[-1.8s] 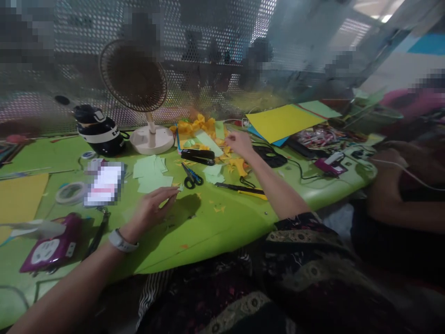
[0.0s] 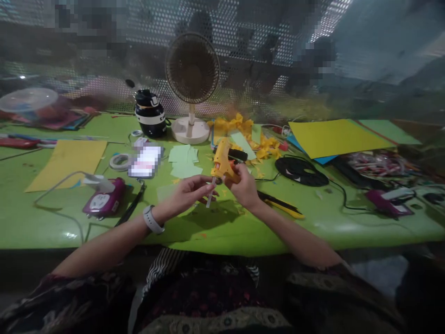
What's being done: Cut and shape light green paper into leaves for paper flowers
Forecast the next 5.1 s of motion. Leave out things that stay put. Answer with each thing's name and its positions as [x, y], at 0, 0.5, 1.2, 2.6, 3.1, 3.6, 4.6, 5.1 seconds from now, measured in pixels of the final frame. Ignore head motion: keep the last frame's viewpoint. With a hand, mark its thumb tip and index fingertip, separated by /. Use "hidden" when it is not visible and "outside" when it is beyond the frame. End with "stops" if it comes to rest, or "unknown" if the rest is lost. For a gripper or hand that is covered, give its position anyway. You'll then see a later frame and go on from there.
yellow hot glue gun: [222, 160] [215, 165] [223, 163] [225, 163] [222, 164] [216, 168] [212, 168] [227, 158]
left hand: [215, 186]/[217, 183] [212, 180]/[210, 190] [213, 185]/[207, 193] [210, 185]/[212, 190] [210, 184]/[209, 190] [205, 179]/[207, 181] [203, 177]/[211, 181] [210, 184]/[209, 194]
right hand: [221, 176]/[229, 172] [215, 180]/[222, 181] [220, 180]/[227, 178] [222, 179]/[229, 178] [219, 182]/[228, 181] [218, 184]/[224, 182] [214, 183]/[222, 180] [222, 171]/[230, 171]

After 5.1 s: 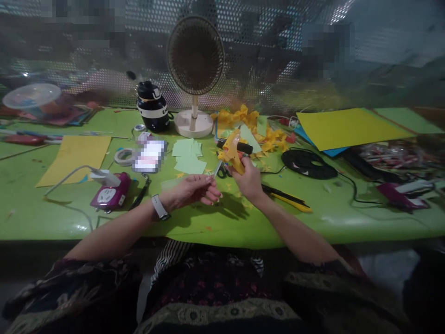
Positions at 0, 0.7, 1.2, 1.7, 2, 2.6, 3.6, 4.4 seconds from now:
yellow hot glue gun: [232, 151] [245, 139] [337, 144] [296, 164] [294, 165] hidden [290, 168] [290, 168]
left hand: [214, 178]/[214, 187] [208, 166]/[224, 189] [204, 167]/[214, 182] [206, 170]/[216, 187] [209, 172]/[217, 189] [211, 169]/[214, 183] [175, 137]/[183, 149] [172, 135]/[180, 147]
right hand: [226, 164]/[235, 164] [241, 154]/[249, 153] [330, 162]/[341, 157] [292, 175]/[302, 170] [289, 177]/[300, 173] unknown

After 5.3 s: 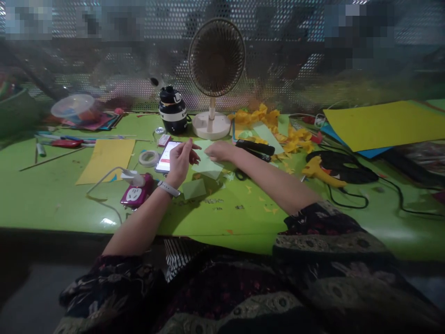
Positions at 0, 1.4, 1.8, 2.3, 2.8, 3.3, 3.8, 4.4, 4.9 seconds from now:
small light green paper rectangle: [207, 163] [219, 171] [226, 173] [225, 175] [226, 174] [226, 175] [226, 175] [229, 177] [232, 175]
left hand: [193, 138]/[199, 149] [225, 168]/[226, 170] [235, 181]/[234, 175] [234, 178]/[236, 177] [233, 178]/[235, 178] [233, 178]/[235, 178] [234, 178]/[234, 178] [235, 182]/[232, 184] [234, 181]/[231, 185]
right hand: [211, 156]/[210, 157] [231, 178]/[229, 179] [234, 176]/[236, 178] [233, 177]/[237, 177] [234, 176]/[238, 177] [235, 177]/[238, 177] [234, 177]/[239, 177] [237, 174]/[244, 180] [231, 183]/[232, 184]

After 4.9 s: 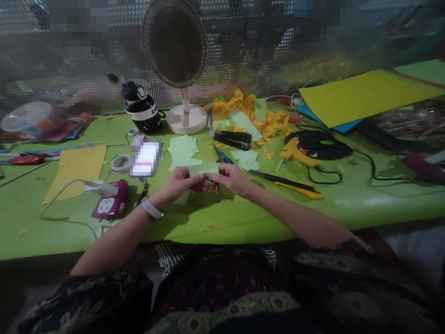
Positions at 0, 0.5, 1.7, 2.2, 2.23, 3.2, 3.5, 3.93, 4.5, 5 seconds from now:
left hand: [208, 176]/[208, 180] [205, 172]/[205, 177] [195, 158]/[196, 163] [196, 163]/[195, 168] [197, 164]/[196, 169] [205, 174]/[207, 175] [207, 174]/[208, 176] [206, 173]/[207, 177] [211, 179]/[209, 186] [214, 182]/[210, 190]
right hand: [205, 178]/[208, 179] [211, 174]/[216, 178] [206, 172]/[209, 176] [216, 172]/[209, 159] [215, 173]/[207, 163] [208, 172]/[211, 174] [210, 173]/[212, 176] [209, 174]/[212, 176] [208, 172]/[215, 177] [207, 172]/[216, 178]

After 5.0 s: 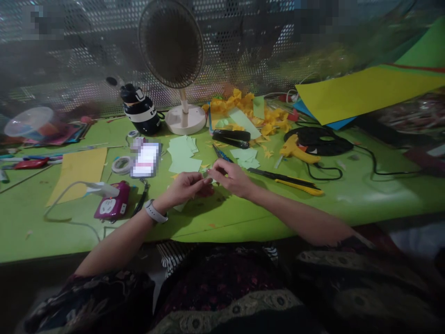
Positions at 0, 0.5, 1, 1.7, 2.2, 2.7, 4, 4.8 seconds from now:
blue and black scissors: [221, 154] [221, 154] [221, 154] [221, 158] [219, 161] [217, 165] [224, 167] [208, 170]
small light green paper rectangle: [206, 173] [206, 170] [206, 170] [201, 163] [198, 163] [199, 164] [198, 161] [189, 156]
left hand: [213, 181]/[210, 189] [209, 174]/[205, 182] [207, 173]/[204, 181] [201, 163]/[198, 169] [202, 165]/[195, 169] [203, 166]/[196, 169] [199, 162]/[197, 168] [189, 154]/[190, 162]
right hand: [206, 172]/[215, 177] [205, 171]/[215, 178] [205, 169]/[215, 177] [221, 162]/[228, 162] [223, 166]/[229, 164] [226, 160]/[227, 162] [231, 175]/[234, 173] [202, 180]/[212, 178]

